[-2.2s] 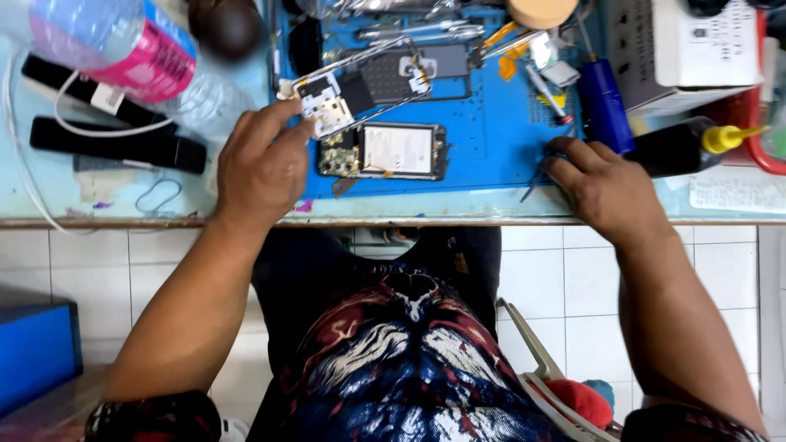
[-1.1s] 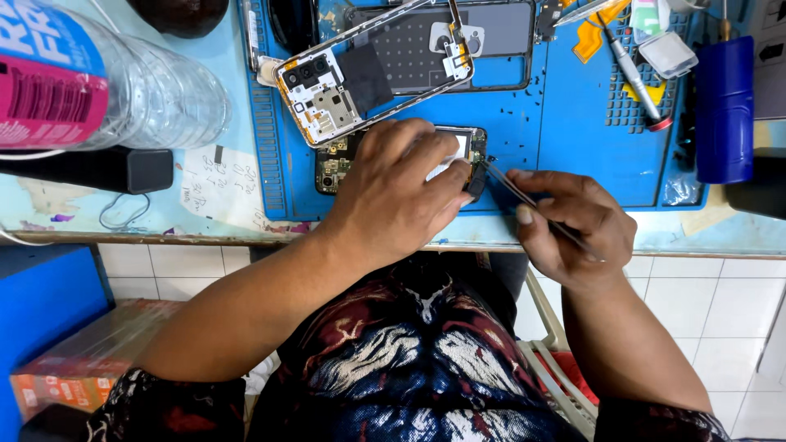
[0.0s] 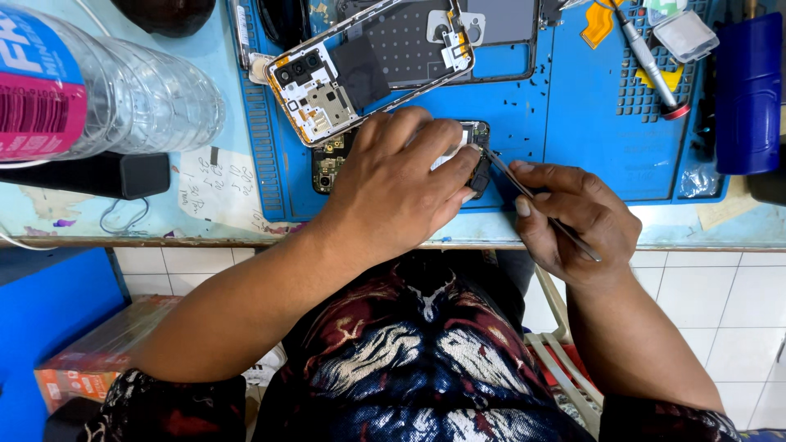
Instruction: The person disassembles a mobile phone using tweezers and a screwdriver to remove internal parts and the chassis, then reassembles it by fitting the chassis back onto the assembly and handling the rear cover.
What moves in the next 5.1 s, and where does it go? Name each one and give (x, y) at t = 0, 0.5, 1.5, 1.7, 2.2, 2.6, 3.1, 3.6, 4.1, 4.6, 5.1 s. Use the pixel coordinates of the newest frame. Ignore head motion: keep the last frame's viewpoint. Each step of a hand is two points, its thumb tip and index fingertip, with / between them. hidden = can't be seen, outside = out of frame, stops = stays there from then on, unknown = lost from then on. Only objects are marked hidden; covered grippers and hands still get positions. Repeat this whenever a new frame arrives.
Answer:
metal tweezers: (544, 206) (551, 209) (548, 209) (547, 207) (546, 207) (546, 202) (557, 199) (555, 197) (608, 184) stops
left hand: (465, 201)/(471, 154) (471, 205)/(481, 149) (472, 201)/(480, 145) (474, 202)/(481, 144) (475, 199)/(484, 143) (475, 199)/(485, 143) (475, 198)/(479, 140) (477, 198)/(483, 139) (475, 199)/(486, 145) (471, 196)/(488, 146) (469, 175)/(479, 146)
right hand: (516, 194)/(545, 193) (525, 196)/(556, 196) (522, 199)/(551, 195) (520, 200)/(549, 197) (519, 197)/(547, 198) (522, 194)/(550, 199) (535, 182)/(563, 193) (533, 180)/(558, 192) (583, 176)/(605, 181) stops

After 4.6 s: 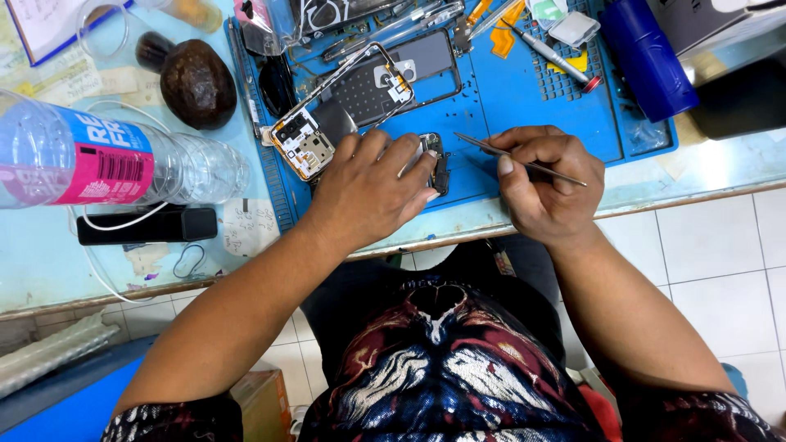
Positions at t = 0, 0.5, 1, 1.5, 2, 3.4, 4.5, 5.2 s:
metal tweezers: (521, 160) (517, 162) (517, 163) (510, 169) (494, 177) (488, 179) stops
left hand: (429, 197)/(429, 154) (422, 180)/(424, 156) (422, 158)/(424, 149) (423, 157)/(425, 151) (425, 156)/(428, 148) (423, 165)/(431, 154) (426, 158)/(433, 148) (421, 169)/(426, 157)
right hand: (502, 152)/(520, 154) (500, 154)/(516, 157) (497, 156)/(516, 158) (486, 164)/(506, 166) (472, 173)/(491, 172) (467, 174)/(486, 172) stops

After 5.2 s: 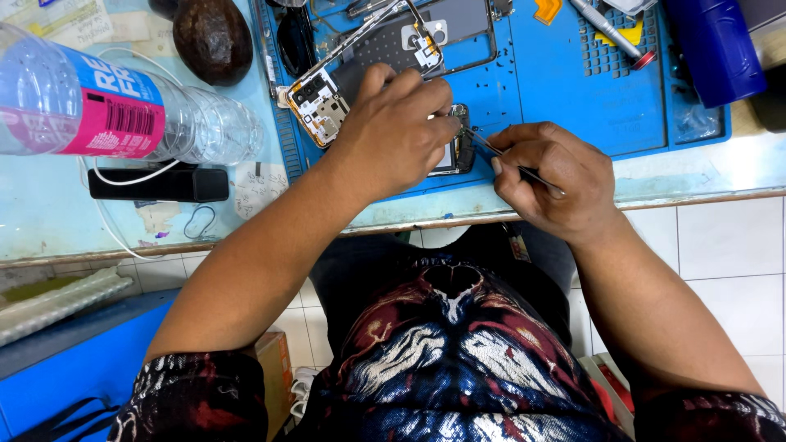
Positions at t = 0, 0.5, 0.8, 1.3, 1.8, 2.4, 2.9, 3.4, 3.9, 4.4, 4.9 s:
metal tweezers: (515, 161) (512, 163) (512, 162) (511, 158) (513, 161) (516, 158) (515, 156) (512, 159) (543, 147) (543, 150) (522, 155)
left hand: (442, 147)/(447, 133) (440, 143)/(449, 132) (444, 145)/(453, 129) (437, 143)/(451, 130) (433, 145)/(450, 129) (432, 145)/(450, 128) (432, 143)/(452, 125) (433, 143)/(449, 128) (444, 143)/(452, 127) (452, 134)/(457, 124) (451, 134)/(457, 125)
right hand: (492, 154)/(511, 158) (491, 158)/(512, 161) (492, 159)/(513, 160) (496, 156)/(514, 158) (496, 158)/(516, 165) (495, 151)/(517, 159) (496, 151)/(516, 157) (494, 154)/(510, 156) (519, 140)/(544, 142) (515, 142)/(540, 142) (497, 153)/(519, 152)

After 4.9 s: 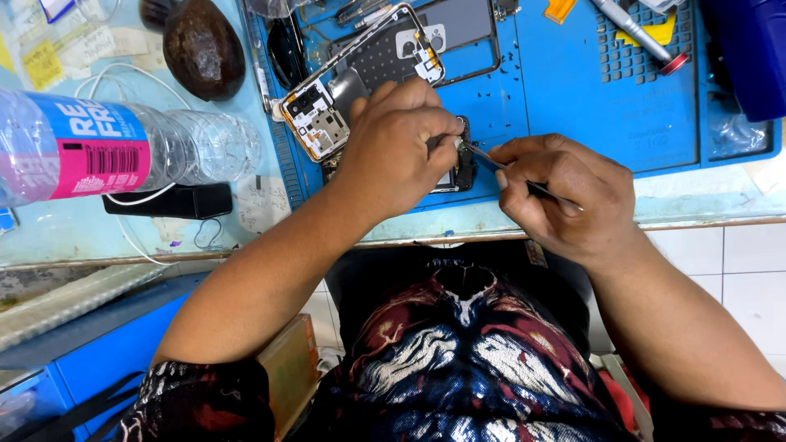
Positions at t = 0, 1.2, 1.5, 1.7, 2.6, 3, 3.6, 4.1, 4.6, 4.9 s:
metal tweezers: (522, 176) (516, 180) (515, 178) (514, 177) (525, 174) (541, 163) (544, 160) (623, 158) (638, 151) (638, 140)
left hand: (449, 146)/(455, 135) (449, 146)/(453, 134) (449, 145)/(453, 135) (448, 144)/(452, 134) (449, 141)/(455, 133) (444, 127)/(451, 124) (441, 125)/(449, 123) (440, 117)/(449, 117) (438, 116)/(448, 118) (439, 121)/(459, 121)
right hand: (494, 173)/(518, 173) (485, 175)/(512, 179) (486, 173)/(511, 175) (486, 172)/(510, 176) (494, 163)/(524, 171) (512, 149)/(540, 158) (514, 147)/(540, 154) (596, 148)/(622, 165) (634, 163)/(626, 158) (632, 166)/(622, 144)

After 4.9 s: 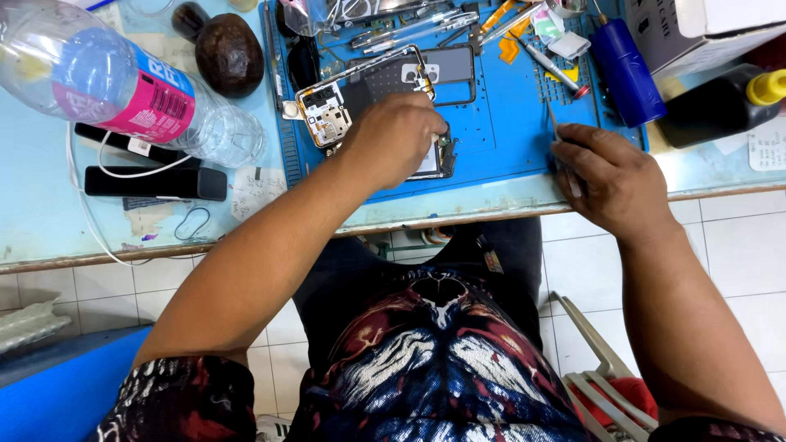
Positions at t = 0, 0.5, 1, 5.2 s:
metal tweezers: (562, 145) (555, 128) (529, 135) (529, 135)
opened phone assembly with battery: (391, 152) (389, 158) (387, 156) (419, 159)
left hand: (428, 132)/(442, 134) (422, 156)/(428, 154) (420, 154)/(436, 144) (376, 193)/(376, 180)
right hand: (560, 163)/(554, 144) (567, 157)/(549, 131) (609, 128)/(613, 95) (732, 193)/(731, 195)

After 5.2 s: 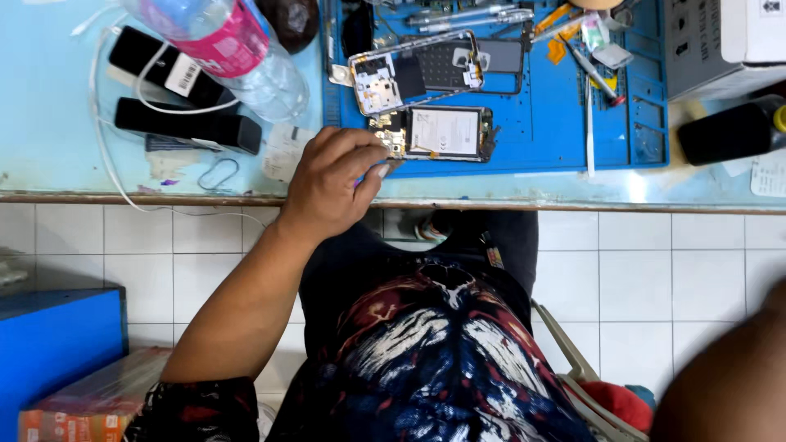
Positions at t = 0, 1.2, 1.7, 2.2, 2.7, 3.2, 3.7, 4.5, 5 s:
opened phone assembly with battery: (431, 134) (372, 146) (372, 148) (377, 149) (376, 149) (379, 146) stops
left hand: (382, 167)/(386, 153) (412, 176)/(418, 166) (413, 173)/(420, 155) (412, 174)/(423, 152) (424, 174)/(423, 143) (418, 177)/(427, 136) (427, 179)/(430, 134) (426, 152)/(426, 142) (425, 144)/(428, 142)
right hand: (698, 184)/(697, 186) (429, 162)/(434, 129) (428, 164)/(429, 131) (438, 171)/(444, 152) (440, 176)/(441, 158) (441, 172)/(442, 151) (443, 172)/(443, 144) (438, 172)/(447, 145) (440, 171)/(449, 150)

